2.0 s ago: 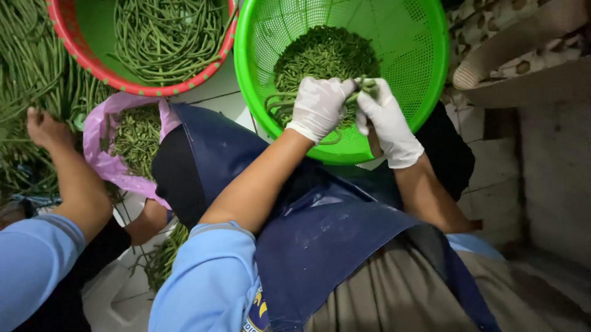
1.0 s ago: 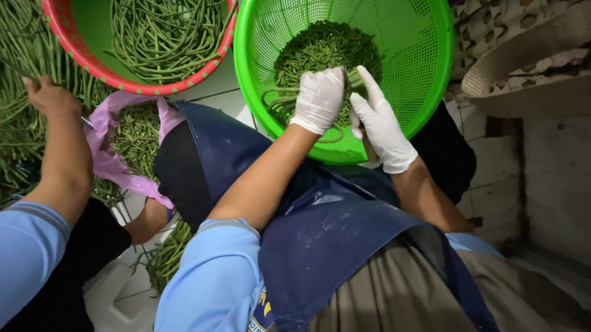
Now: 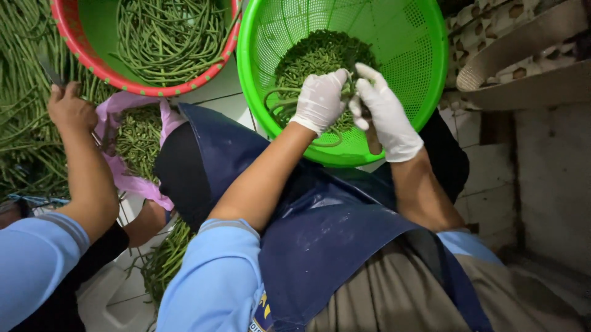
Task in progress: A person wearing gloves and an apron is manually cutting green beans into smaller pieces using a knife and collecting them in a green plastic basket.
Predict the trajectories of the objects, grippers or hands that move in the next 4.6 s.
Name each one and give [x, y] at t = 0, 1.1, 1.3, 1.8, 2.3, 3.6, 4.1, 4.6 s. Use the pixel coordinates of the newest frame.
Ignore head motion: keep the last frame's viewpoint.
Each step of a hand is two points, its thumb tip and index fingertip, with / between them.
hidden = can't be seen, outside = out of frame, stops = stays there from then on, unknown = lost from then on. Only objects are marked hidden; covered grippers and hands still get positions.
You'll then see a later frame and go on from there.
small knife with brown handle: [366, 114] [371, 120] [364, 121] [375, 117] [365, 90] [365, 132] [362, 119] [371, 116]
bunch of long green beans: [320, 95] [323, 93] [324, 94] [324, 94] [328, 105] [323, 92] [325, 96] [330, 98]
left hand: [347, 99]/[343, 82] [347, 90]/[348, 75] [345, 92]/[346, 77] [353, 90]/[351, 68] [347, 103]/[352, 46] [343, 96]/[342, 76] [346, 88]/[344, 87] [353, 103]/[355, 85]
right hand: [360, 79]/[355, 69] [363, 95]/[363, 65] [355, 99]/[352, 75] [370, 83]/[385, 61] [344, 97]/[349, 85] [357, 102]/[358, 71] [355, 84]/[356, 78] [359, 79]/[362, 86]

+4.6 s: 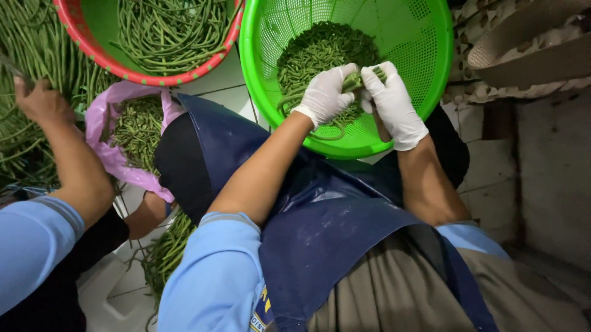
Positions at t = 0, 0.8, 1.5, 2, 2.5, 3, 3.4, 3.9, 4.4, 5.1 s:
small knife with brown handle: [374, 106] [375, 85] [390, 111] [369, 118] [373, 113] [401, 101] [385, 92] [380, 99] [363, 116] [372, 113]
bunch of long green beans: [332, 89] [334, 95] [328, 86] [330, 86] [336, 93] [347, 89] [342, 95] [322, 89] [324, 86] [338, 97]
left hand: [356, 94]/[358, 76] [352, 100]/[359, 68] [349, 91]/[344, 74] [350, 92]/[347, 74] [352, 100]/[356, 87] [359, 94]/[373, 44] [362, 104]/[381, 62] [338, 95]/[333, 72] [339, 87]/[335, 73] [357, 103]/[357, 83]
right hand: [363, 68]/[366, 76] [351, 83]/[359, 77] [388, 79]/[391, 49] [363, 91]/[367, 64] [366, 78]/[368, 87] [370, 84]/[382, 60] [361, 91]/[370, 84] [373, 59]/[363, 47] [348, 95]/[356, 66] [366, 79]/[360, 70]

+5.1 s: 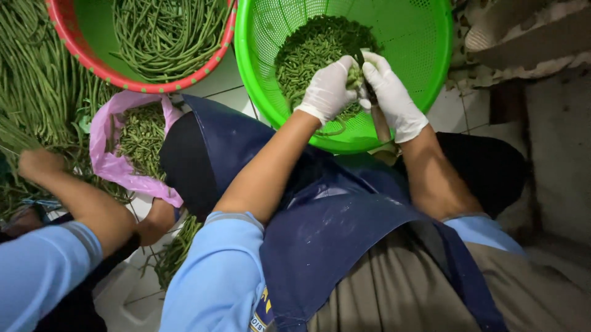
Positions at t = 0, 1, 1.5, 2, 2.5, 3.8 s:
small knife with brown handle: [372, 100] [378, 93] [374, 82] [388, 102] [370, 92] [362, 83]
bunch of long green beans: [337, 87] [340, 91] [343, 87] [337, 72] [336, 71] [339, 78]
left hand: [357, 91]/[355, 71] [360, 97]/[370, 68] [364, 95]/[370, 81] [352, 75]/[349, 62] [351, 70]/[345, 68] [364, 87]/[364, 59]
right hand: [364, 65]/[357, 56] [353, 84]/[358, 81] [353, 85]/[359, 76] [375, 80]/[378, 48] [354, 81]/[356, 50] [355, 73]/[357, 50]

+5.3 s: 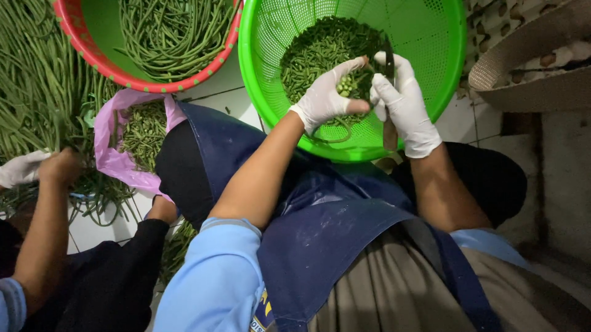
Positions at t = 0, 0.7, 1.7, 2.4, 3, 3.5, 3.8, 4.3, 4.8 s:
small knife with brown handle: [390, 92] [368, 103] [377, 96] [395, 98] [369, 106] [368, 110] [381, 104] [373, 98] [391, 90]
bunch of long green beans: [342, 92] [343, 110] [343, 107] [339, 100] [341, 95] [339, 101] [342, 100] [344, 100] [348, 105]
left hand: [369, 107]/[365, 59] [369, 140]/[361, 58] [357, 121]/[358, 56] [352, 107]/[352, 91] [358, 100]/[353, 84] [352, 113]/[350, 98] [357, 110]/[352, 98] [366, 118]/[365, 73] [364, 120]/[367, 93]
right hand: [376, 75]/[378, 57] [350, 112]/[355, 97] [357, 102]/[361, 93] [396, 67]/[378, 56] [359, 100]/[364, 62] [357, 90]/[364, 85] [366, 74]/[371, 57] [345, 109]/[352, 76] [359, 103]/[364, 88]

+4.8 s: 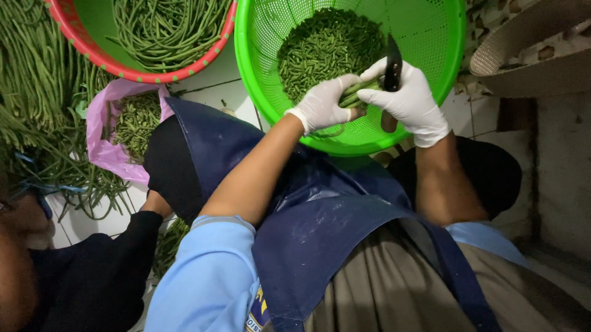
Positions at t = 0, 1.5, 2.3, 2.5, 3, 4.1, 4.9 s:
small knife with brown handle: [392, 81] [373, 105] [378, 103] [386, 91] [387, 103] [376, 104] [369, 86]
bunch of long green beans: [347, 97] [333, 92] [341, 90] [341, 88] [339, 84] [339, 93] [344, 93]
left hand: [363, 113]/[367, 85] [349, 92]/[350, 79] [355, 98]/[360, 79] [356, 92]/[360, 73] [353, 85]/[357, 65] [354, 99]/[355, 82] [364, 101]/[367, 47]
right hand: [358, 94]/[364, 79] [364, 75]/[363, 71] [370, 62]/[372, 74] [384, 53]/[376, 50] [366, 92]/[378, 50] [363, 70]/[367, 75] [347, 99]/[359, 70]

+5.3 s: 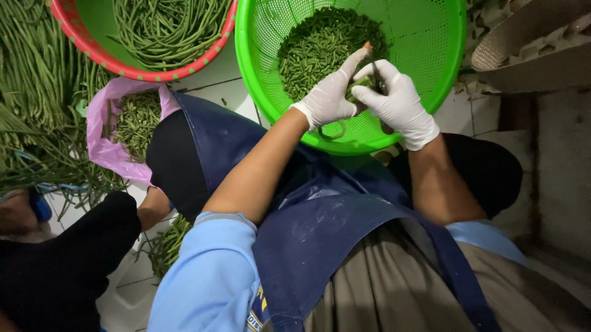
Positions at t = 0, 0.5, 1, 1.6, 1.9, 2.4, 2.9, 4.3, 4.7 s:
small knife with brown handle: [380, 88] [393, 85] [380, 106] [372, 103] [381, 100] [426, 77] [389, 85] [382, 112] [374, 108]
bunch of long green beans: [344, 96] [345, 89] [335, 83] [335, 93] [339, 91] [337, 96] [344, 92] [327, 83] [325, 86]
left hand: [366, 106]/[368, 46] [360, 96]/[356, 80] [352, 93]/[349, 66] [356, 103]/[358, 72] [357, 93]/[352, 85] [359, 93]/[382, 59] [362, 104]/[381, 73] [349, 90]/[345, 69] [353, 73]/[352, 75]
right hand: [356, 91]/[358, 82] [381, 74]/[383, 36] [364, 89]/[369, 51] [363, 76]/[371, 77] [375, 59]/[373, 62] [400, 61]/[399, 54] [370, 87]/[364, 59] [369, 90]/[369, 55] [368, 70]/[365, 71]

